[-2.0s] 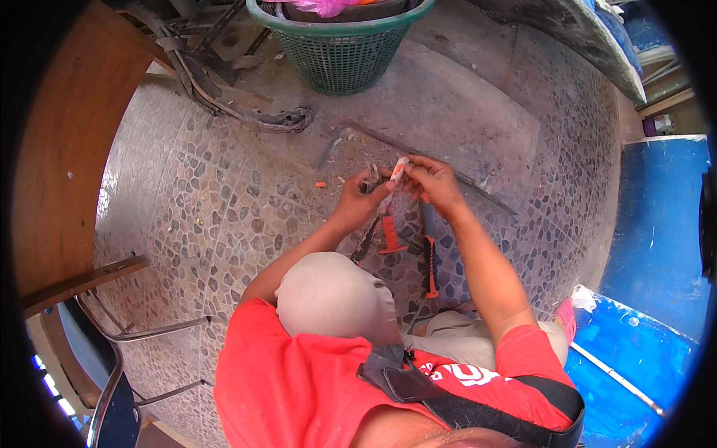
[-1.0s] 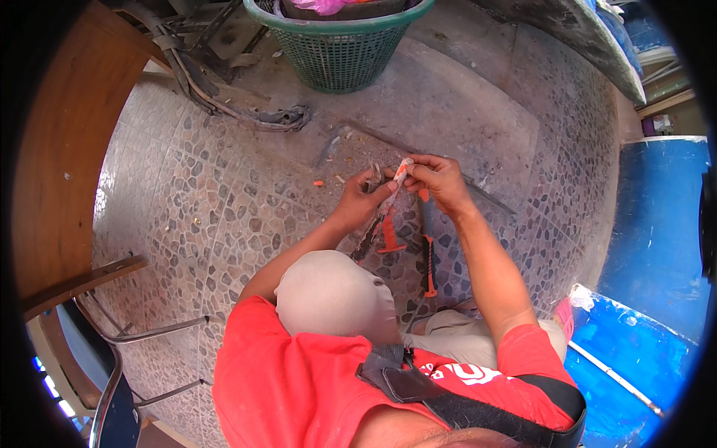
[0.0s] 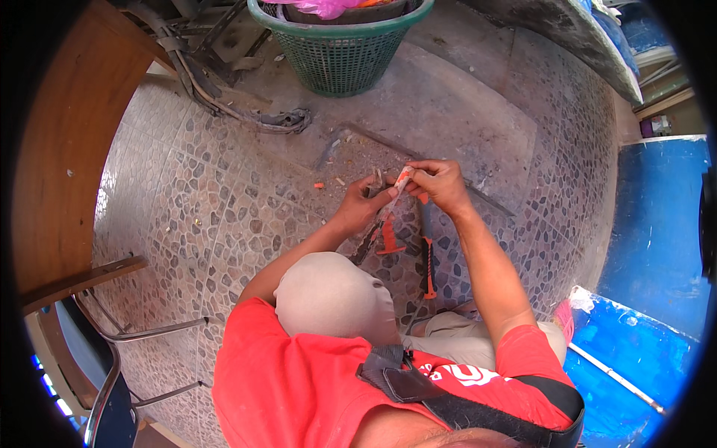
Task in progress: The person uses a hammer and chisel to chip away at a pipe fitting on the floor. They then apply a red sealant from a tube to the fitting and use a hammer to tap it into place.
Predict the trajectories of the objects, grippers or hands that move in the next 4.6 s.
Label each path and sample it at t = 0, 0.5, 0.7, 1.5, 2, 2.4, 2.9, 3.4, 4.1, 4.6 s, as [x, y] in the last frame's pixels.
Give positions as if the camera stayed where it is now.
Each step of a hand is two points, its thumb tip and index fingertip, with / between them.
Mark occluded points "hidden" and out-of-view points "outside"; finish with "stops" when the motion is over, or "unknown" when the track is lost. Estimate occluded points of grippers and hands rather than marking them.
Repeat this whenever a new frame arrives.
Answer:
long white and orange tube with black end: [390, 204] [391, 202] [389, 201] [389, 201] [387, 198] [390, 199] [387, 188] stops
right hand: [411, 171]/[406, 167] [413, 168]/[407, 165] [410, 168]/[404, 162] [409, 169]/[406, 162] [408, 170]/[408, 165] [417, 168]/[413, 166] [398, 169]/[397, 172] [402, 171]/[399, 173] [400, 174]/[397, 174] [396, 175]/[393, 177]

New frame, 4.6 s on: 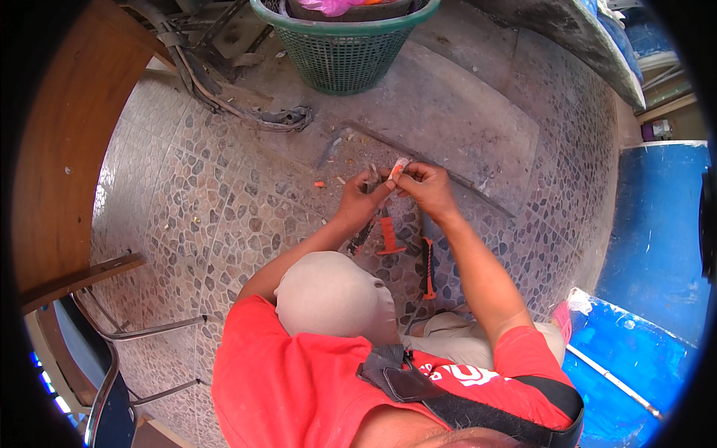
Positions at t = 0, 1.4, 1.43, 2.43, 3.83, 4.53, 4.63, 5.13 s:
left hand: [393, 181]/[391, 176] [390, 182]/[385, 176] [390, 182]/[385, 176] [391, 181]/[392, 180] [399, 196]/[397, 194] stops
right hand: [398, 175]/[395, 177] [393, 174]/[391, 175] [393, 173]/[391, 175] [401, 168]/[400, 169] [421, 160]/[413, 163] stops

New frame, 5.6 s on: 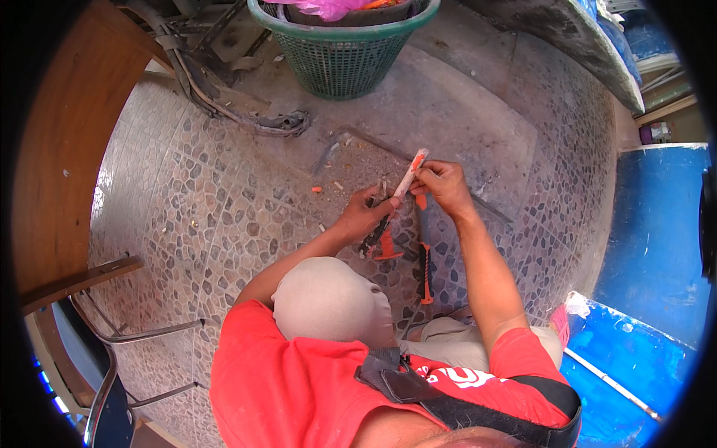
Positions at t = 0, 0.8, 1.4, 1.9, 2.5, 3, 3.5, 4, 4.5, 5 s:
right hand: [417, 169]/[411, 171] [417, 170]/[410, 168] [415, 167]/[414, 169] [424, 168]/[428, 170] [416, 164]/[413, 162] [418, 166]/[415, 166] stops

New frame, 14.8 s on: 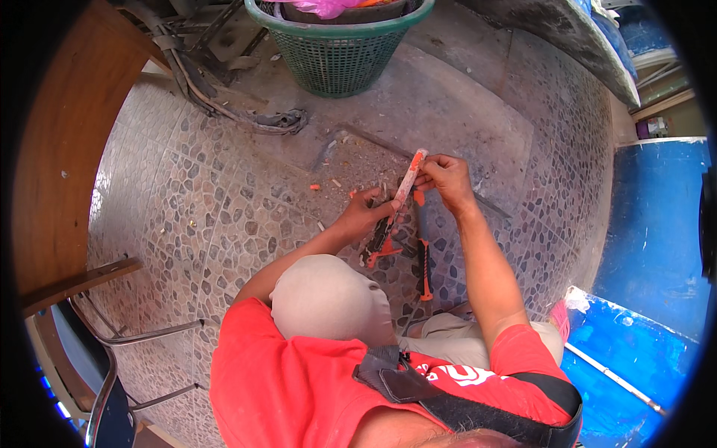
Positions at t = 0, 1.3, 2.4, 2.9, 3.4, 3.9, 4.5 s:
long white and orange tube with black end: [397, 204] [398, 205] [395, 206] [387, 205] [386, 209] [385, 178] [380, 168]
small metal pipe fitting: [379, 197] [378, 198] [377, 198] [373, 215] [372, 211] [368, 181] [362, 165]
left hand: [398, 202]/[401, 198] [400, 203]/[401, 200] [395, 202]/[399, 199] [385, 189]/[394, 192] [382, 189]/[392, 194] [355, 157]/[387, 160] [353, 158]/[382, 157]
right hand: [422, 162]/[417, 164] [427, 160]/[419, 166] [424, 159]/[418, 163] [423, 159]/[416, 161] [395, 178]/[396, 177] [390, 191]/[387, 160] [373, 183]/[386, 149]

